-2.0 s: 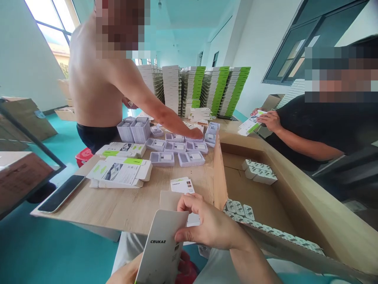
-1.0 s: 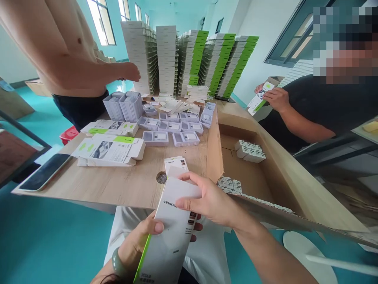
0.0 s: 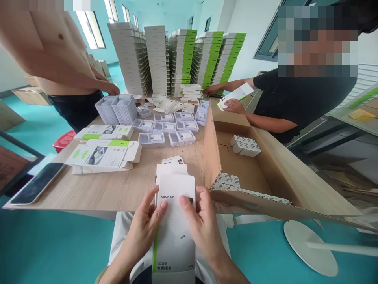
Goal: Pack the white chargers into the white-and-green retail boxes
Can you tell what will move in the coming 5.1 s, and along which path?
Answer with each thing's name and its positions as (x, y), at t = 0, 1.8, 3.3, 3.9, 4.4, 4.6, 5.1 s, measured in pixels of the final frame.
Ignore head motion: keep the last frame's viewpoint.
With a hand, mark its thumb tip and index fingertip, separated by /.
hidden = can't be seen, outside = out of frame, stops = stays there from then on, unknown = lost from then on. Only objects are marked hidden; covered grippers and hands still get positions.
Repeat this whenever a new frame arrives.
white-and-green retail box: (175, 230) (166, 226) (162, 239) (163, 236) (163, 224) (162, 224) (159, 214)
left hand: (164, 198)/(164, 186) (170, 254)/(146, 199) (158, 239)/(142, 207) (164, 243)/(152, 211) (167, 238)/(146, 199) (165, 231)/(145, 197) (157, 230)/(136, 193)
right hand: (182, 193)/(184, 192) (180, 222)/(162, 194) (159, 220)/(154, 188) (169, 203)/(169, 221) (167, 224)/(165, 220) (178, 220)/(171, 218) (184, 204)/(169, 204)

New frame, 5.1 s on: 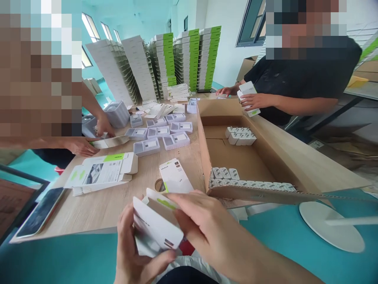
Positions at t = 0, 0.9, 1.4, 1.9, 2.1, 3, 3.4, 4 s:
white-and-green retail box: (157, 224) (179, 240) (180, 243) (179, 243) (178, 242) (178, 240) (175, 228) (156, 229)
left hand: (159, 241)/(132, 206) (167, 224)/(158, 211) (171, 225)/(165, 206) (174, 226)/(162, 203) (176, 226)/(165, 205) (178, 231)/(171, 219) (176, 234)/(170, 222) (120, 222)/(153, 210)
right hand: (178, 210)/(163, 213) (184, 225)/(180, 199) (181, 227)/(180, 206) (182, 223)/(181, 202) (180, 225)/(181, 207) (174, 229)/(181, 219) (196, 219)/(186, 215) unknown

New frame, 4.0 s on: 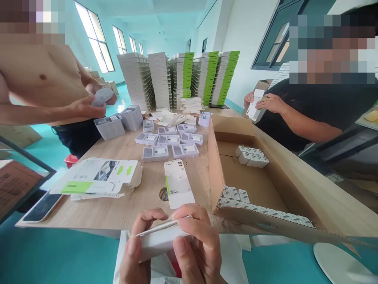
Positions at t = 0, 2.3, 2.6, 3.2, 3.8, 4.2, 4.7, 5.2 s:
white-and-green retail box: (164, 240) (178, 237) (171, 231) (171, 232) (172, 235) (170, 232) (173, 231) (166, 230)
left hand: (131, 225)/(160, 219) (176, 247)/(164, 202) (180, 237)/(168, 214) (176, 237)/(167, 223) (170, 237)/(152, 213) (172, 233)/(153, 218) (177, 236)/(151, 211) (178, 235)/(175, 225)

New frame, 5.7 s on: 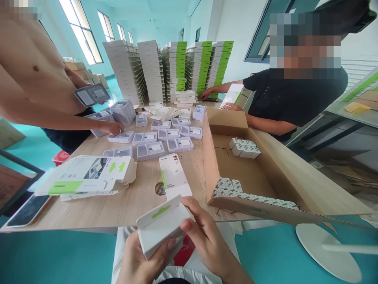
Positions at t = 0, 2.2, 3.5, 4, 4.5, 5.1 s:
white-and-green retail box: (164, 228) (159, 168) stops
white-and-green retail box: (84, 174) (84, 174) (87, 172) (117, 194) (155, 222) (162, 232)
left hand: (176, 234)/(172, 227) (100, 193)/(104, 180) (106, 189)/(103, 167) unknown
right hand: (183, 217)/(170, 206) (161, 242)/(180, 255) (172, 242)/(174, 252) (170, 235)/(163, 233) (187, 218)/(178, 199) (185, 214)/(185, 199)

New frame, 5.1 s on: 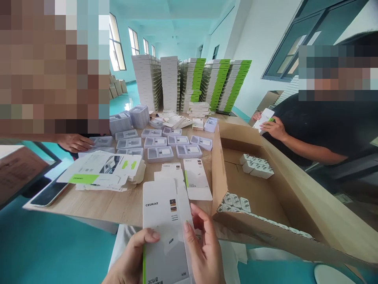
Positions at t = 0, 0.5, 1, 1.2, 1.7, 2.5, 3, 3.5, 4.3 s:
white-and-green retail box: (167, 233) (160, 238) (163, 247) (164, 248) (169, 240) (178, 227) (170, 223) (178, 257) (182, 282)
left hand: (158, 229)/(179, 224) (137, 212)/(179, 220) (136, 226)/(186, 244) (139, 229)/(188, 244) (167, 232)/(180, 221) (166, 207)/(155, 186) (156, 209)/(161, 207) (158, 255)/(168, 246) (153, 275)/(169, 260)
right hand: (189, 220)/(190, 207) (198, 208)/(191, 194) (178, 193)/(180, 200) (174, 200)/(182, 204) (179, 198)/(184, 174) (188, 202)/(186, 186) (183, 219)/(186, 202) (210, 242)/(197, 229) (194, 274)/(172, 250)

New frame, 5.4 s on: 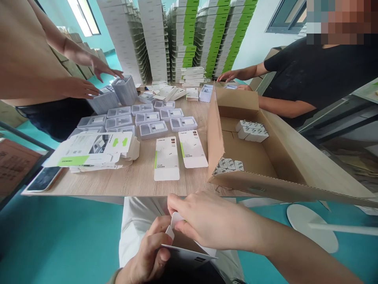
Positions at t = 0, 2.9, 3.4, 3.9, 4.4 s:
white-and-green retail box: (186, 251) (179, 221) (172, 219) (170, 222) (176, 222)
right hand: (181, 222)/(177, 218) (191, 235)/(171, 217) (184, 225)/(170, 182) (186, 187)/(178, 193) (188, 192)/(191, 212)

